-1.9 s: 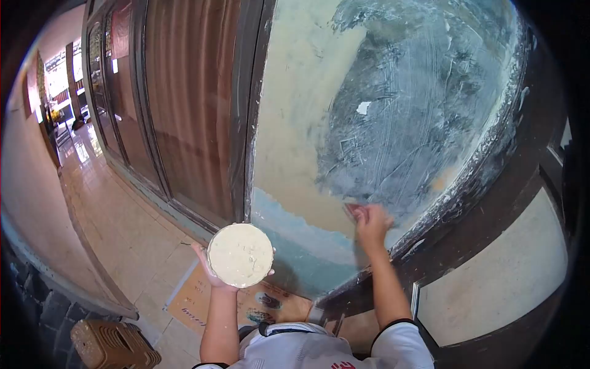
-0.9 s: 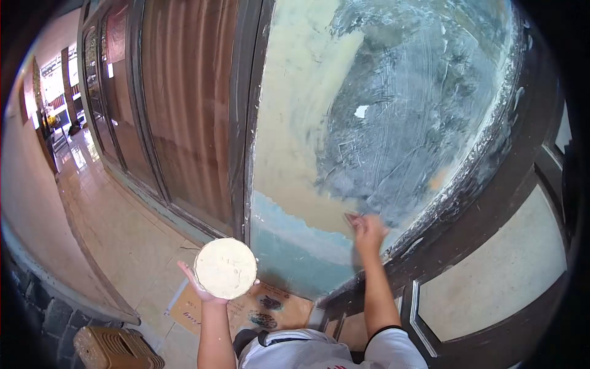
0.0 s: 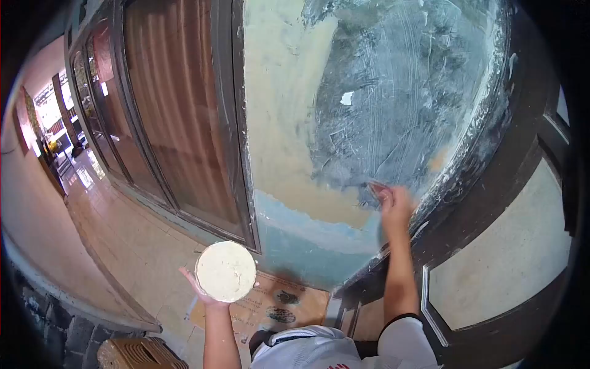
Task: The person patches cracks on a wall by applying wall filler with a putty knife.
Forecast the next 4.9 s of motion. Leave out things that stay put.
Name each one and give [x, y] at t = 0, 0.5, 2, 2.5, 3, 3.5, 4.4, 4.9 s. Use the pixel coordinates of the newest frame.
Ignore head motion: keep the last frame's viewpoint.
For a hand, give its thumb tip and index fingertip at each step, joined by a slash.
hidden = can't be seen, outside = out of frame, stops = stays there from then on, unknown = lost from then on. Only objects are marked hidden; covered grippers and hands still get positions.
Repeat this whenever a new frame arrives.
round tub of cream wall filler: [226, 271] [235, 267] [245, 263] [223, 252] [219, 248] [225, 260] [234, 270] [246, 280]
red plastic putty scraper: [378, 192] [363, 214] [294, 280] [297, 255] [268, 264] [280, 268] [286, 266] [290, 268]
left hand: [181, 268]/[218, 247] [189, 264]/[224, 238] [210, 231]/[250, 236] [186, 223]/[230, 225] [179, 222]/[223, 221] [187, 226]/[234, 230] [199, 227]/[247, 240] [215, 234]/[260, 251]
right hand: [385, 195]/[387, 191] [368, 216]/[371, 213] [296, 267]/[299, 260] [302, 261]/[307, 258] [280, 287]/[264, 274] [287, 293]/[269, 276] [289, 292]/[274, 275] [291, 290]/[282, 278]

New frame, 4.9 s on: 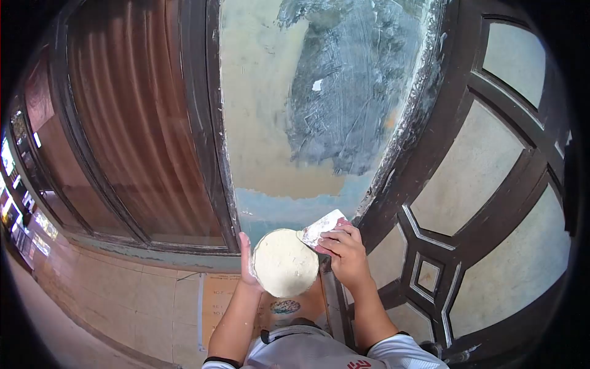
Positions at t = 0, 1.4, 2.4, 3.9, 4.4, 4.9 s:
round tub of cream wall filler: [285, 263] [267, 262] [260, 272] [245, 260] stops
red plastic putty scraper: [323, 231] [352, 204] [342, 180] [339, 180] [341, 180] [351, 160]
left hand: [236, 234]/[285, 231] [217, 257]/[253, 238] [216, 287]/[234, 256] [202, 269]/[224, 245] [200, 268]/[222, 243] [198, 268]/[220, 239]
right hand: [330, 249]/[321, 241] [352, 198]/[360, 197] [343, 176]/[351, 174] [344, 174]/[351, 174] [340, 179]/[348, 178] [350, 159]/[358, 159]

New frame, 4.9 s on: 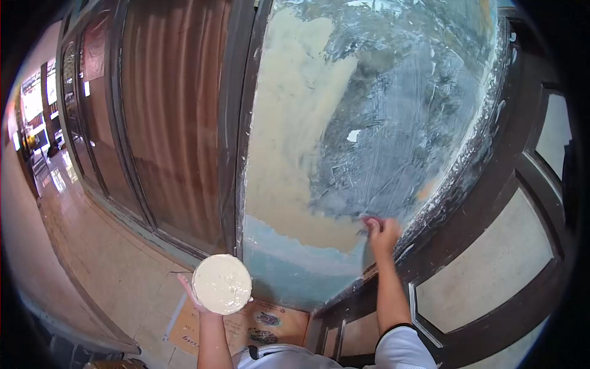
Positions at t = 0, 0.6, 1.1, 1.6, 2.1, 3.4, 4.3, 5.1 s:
round tub of cream wall filler: [222, 284] [222, 285] [217, 285] [218, 285] [210, 291] [202, 296] [202, 295] [245, 288]
red plastic putty scraper: [371, 223] [376, 222] [370, 241] [357, 250] [349, 247] [374, 230] [394, 220] [310, 256]
left hand: [177, 277]/[208, 260] [179, 280]/[206, 264] [175, 282]/[199, 264] [177, 279]/[205, 264] [167, 288]/[193, 270] [159, 295]/[182, 275] [160, 294]/[183, 275] [199, 277]/[241, 263]
right hand: [370, 222]/[378, 224] [377, 220]/[384, 225] [371, 240]/[380, 243] [359, 250]/[366, 252] [356, 242]/[362, 244] [377, 230]/[385, 235] [396, 218]/[402, 224] [307, 240]/[302, 239]

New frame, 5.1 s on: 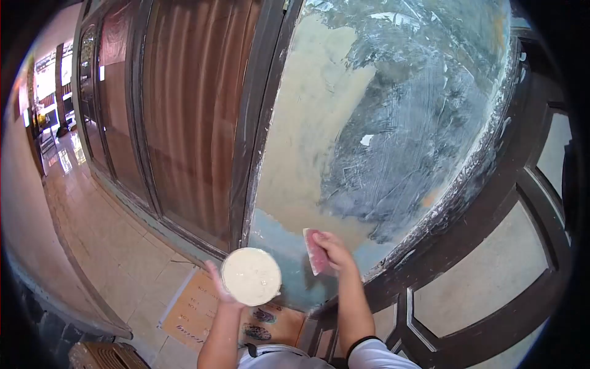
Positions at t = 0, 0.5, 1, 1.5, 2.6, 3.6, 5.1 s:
round tub of cream wall filler: [251, 277] [268, 275] [280, 277] [290, 254] [295, 241] [295, 263] [209, 203]
red plastic putty scraper: [316, 251] [297, 265] [321, 274] [350, 224] [383, 205] [361, 206] [364, 48]
left hand: [207, 262]/[249, 252] [229, 253]/[270, 251] [241, 256]/[282, 252] [234, 229]/[301, 220] [218, 202]/[303, 192] [212, 216]/[302, 205] [150, 194]/[205, 165]
right hand: [314, 235]/[310, 234] [289, 252]/[295, 250] [320, 264]/[338, 257] [364, 237]/[356, 227] [385, 246]/[387, 234] [368, 240]/[371, 230] [356, 52]/[375, 29]

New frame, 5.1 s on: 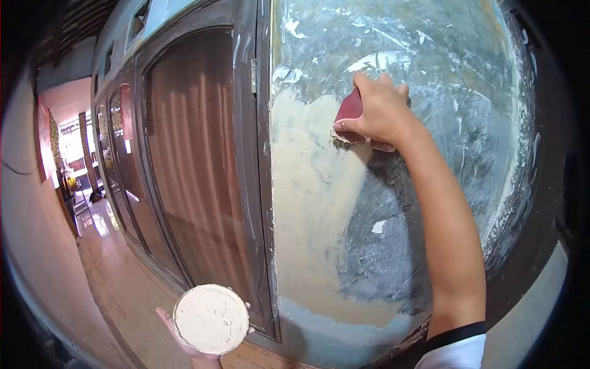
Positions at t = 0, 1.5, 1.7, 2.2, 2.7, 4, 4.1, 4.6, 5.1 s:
round tub of cream wall filler: [211, 319] [214, 273] [215, 273] [211, 274] [212, 274] [204, 276] [202, 274] [196, 276] [194, 278]
red plastic putty scraper: [350, 118] [368, 109] [361, 118] [371, 116] [389, 89] [360, 129] [401, 83] [342, 154] [357, 138]
left hand: [158, 310]/[203, 286] [174, 259]/[220, 247] [177, 259]/[219, 246] [174, 261]/[215, 248] [173, 261]/[215, 246] [165, 266]/[203, 248] [163, 269]/[204, 249] [157, 269]/[193, 249] [155, 271]/[191, 252]
right hand: [341, 128]/[357, 86] [347, 104]/[378, 73] [337, 117]/[373, 85] [346, 109]/[386, 85] [366, 78]/[407, 64] [343, 120]/[379, 97] [380, 62]/[422, 63] [329, 160]/[357, 131] [338, 136]/[374, 115]

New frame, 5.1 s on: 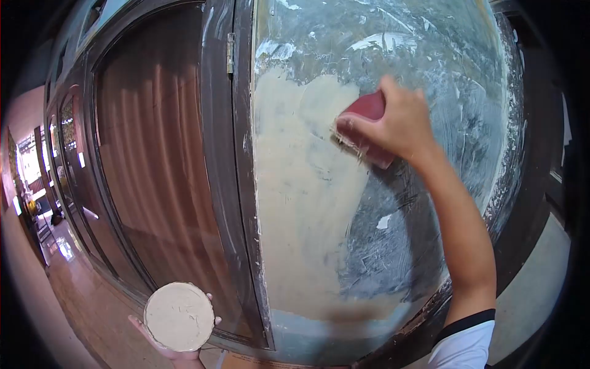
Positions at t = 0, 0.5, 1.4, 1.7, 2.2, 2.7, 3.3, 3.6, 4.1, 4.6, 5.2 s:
round tub of cream wall filler: [179, 316] [179, 316] [174, 323] [171, 325] [177, 330] [177, 332] [181, 333] [178, 339] [186, 340] [197, 328] [241, 287]
red plastic putty scraper: [365, 125] [409, 73] [407, 126] [347, 246] [375, 176] [375, 110] [315, 218] [425, 58] [383, 79] [337, 134] [342, 145]
left hand: [131, 316]/[167, 285] [130, 314]/[165, 284] [127, 320]/[161, 291] [127, 323]/[158, 296] [133, 329]/[163, 301] [136, 333]/[161, 304] [138, 333]/[168, 305] [134, 340]/[163, 311] [140, 341]/[173, 311] [146, 323]/[192, 291] [168, 276]/[249, 242]
right hand: [344, 122]/[381, 99] [390, 52]/[426, 57] [391, 111]/[425, 108] [336, 253]/[361, 236] [361, 170]/[394, 155] [356, 94]/[394, 86] [310, 219]/[327, 196] [415, 32]/[441, 43] [365, 60]/[403, 57] [324, 136]/[353, 111] [326, 144]/[354, 116]

